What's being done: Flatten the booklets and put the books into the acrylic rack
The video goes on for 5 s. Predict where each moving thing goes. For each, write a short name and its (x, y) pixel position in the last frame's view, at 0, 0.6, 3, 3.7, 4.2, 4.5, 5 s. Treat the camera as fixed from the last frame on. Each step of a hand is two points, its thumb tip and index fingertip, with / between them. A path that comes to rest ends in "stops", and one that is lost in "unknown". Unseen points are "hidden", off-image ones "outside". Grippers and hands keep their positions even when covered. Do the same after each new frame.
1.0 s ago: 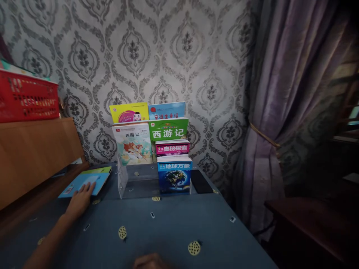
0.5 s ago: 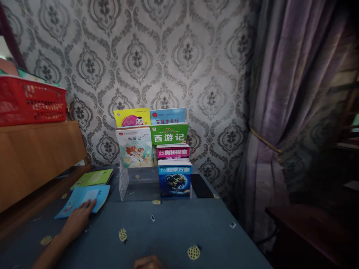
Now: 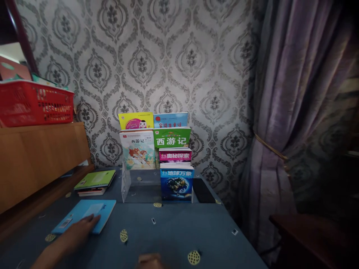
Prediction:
light blue booklet with girl on cover: (85, 216) (85, 217) (86, 215) (92, 217) (130, 245) (145, 247) (143, 245)
left hand: (82, 231)/(99, 217) (84, 237)/(98, 219) (95, 237)/(102, 224) (82, 218)/(80, 212) (115, 243)/(112, 232) (128, 252)/(125, 242) (148, 243)/(149, 229)
right hand: (139, 268)/outside (193, 158)/(185, 153) unknown

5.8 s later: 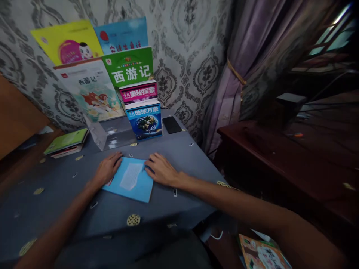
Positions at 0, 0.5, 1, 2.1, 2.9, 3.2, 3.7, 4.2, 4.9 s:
light blue booklet with girl on cover: (130, 178) (133, 179) (137, 170) (137, 180) (128, 182) (122, 184) (121, 180) (116, 170) (116, 168)
left hand: (121, 159)/(123, 155) (124, 163)/(124, 154) (129, 170)/(130, 158) (128, 157)/(132, 152) (130, 156)/(128, 152) (132, 161)/(130, 159) (142, 183)/(138, 163) (128, 180)/(134, 162) (137, 169)/(137, 163)
right hand: (145, 169)/(145, 167) (148, 183)/(152, 182) (145, 169)/(147, 168) (141, 157)/(134, 155) (145, 159)/(142, 160) (142, 164)/(139, 167) (135, 159)/(129, 159) (136, 155)/(129, 154) (144, 158)/(135, 158)

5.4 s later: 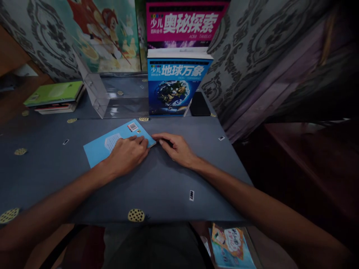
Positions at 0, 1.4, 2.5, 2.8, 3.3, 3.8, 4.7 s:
left hand: (147, 149)/(143, 147) (147, 146)/(142, 148) (122, 153)/(127, 142) (116, 180)/(127, 157) (120, 178)/(126, 165) (116, 172)/(126, 167) (107, 155)/(114, 145)
right hand: (160, 141)/(148, 138) (161, 142)/(149, 142) (141, 142)/(143, 132) (143, 138)/(141, 129) (142, 139)/(137, 132) (133, 170)/(123, 168) (130, 185)/(124, 182)

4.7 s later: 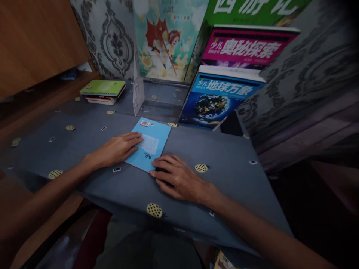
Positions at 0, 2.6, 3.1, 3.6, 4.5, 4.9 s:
light blue booklet with girl on cover: (147, 143) (169, 121) (175, 124) (170, 128) (166, 126) (174, 123)
left hand: (138, 148)/(144, 141) (142, 84)/(153, 90) (144, 79)/(157, 113) (157, 120)/(158, 123) (159, 128)/(155, 124) (153, 112)/(155, 117)
right hand: (156, 180)/(149, 176) (210, 81)/(188, 97) (221, 67)/(193, 106) (184, 123)/(181, 123) (174, 139)/(177, 134) (186, 132)/(179, 127)

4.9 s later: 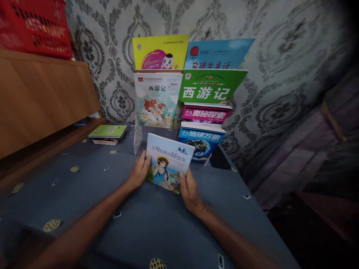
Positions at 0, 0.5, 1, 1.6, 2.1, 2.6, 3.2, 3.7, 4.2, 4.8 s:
light blue booklet with girl on cover: (168, 164) (166, 161) (156, 150) (153, 140) (152, 138) (150, 106) (150, 116) (151, 121) stops
left hand: (151, 156)/(152, 158) (149, 154)/(146, 162) (141, 146)/(141, 151) (138, 137)/(141, 141) (137, 135)/(139, 138) (129, 109)/(133, 112) (136, 113)/(138, 118) (136, 120)/(137, 117) (138, 119)/(137, 119) (138, 120)/(140, 118)
right hand: (178, 172)/(173, 167) (178, 164)/(174, 161) (170, 154)/(167, 151) (164, 143)/(164, 138) (165, 144)/(164, 136) (168, 117)/(166, 108) (164, 122)/(162, 120) (162, 127)/(165, 115) (161, 127)/(165, 112) (161, 128)/(165, 117)

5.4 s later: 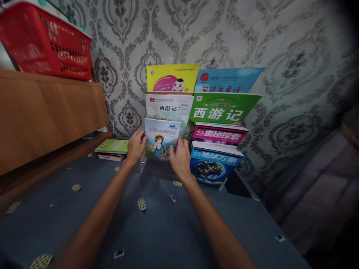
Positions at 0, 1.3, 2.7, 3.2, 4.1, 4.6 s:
lime green booklet: (113, 146) (113, 146) (115, 149) (112, 157) (134, 212) (136, 214)
left hand: (145, 137)/(147, 134) (146, 135)/(145, 134) (124, 158)/(122, 155) (114, 171)/(116, 170) (160, 255)/(163, 237) (120, 186)/(127, 184)
right hand: (171, 145)/(176, 134) (172, 146)/(178, 133) (148, 158)/(139, 155) (146, 207)/(139, 208) (155, 206)/(147, 204) (148, 216)/(140, 213)

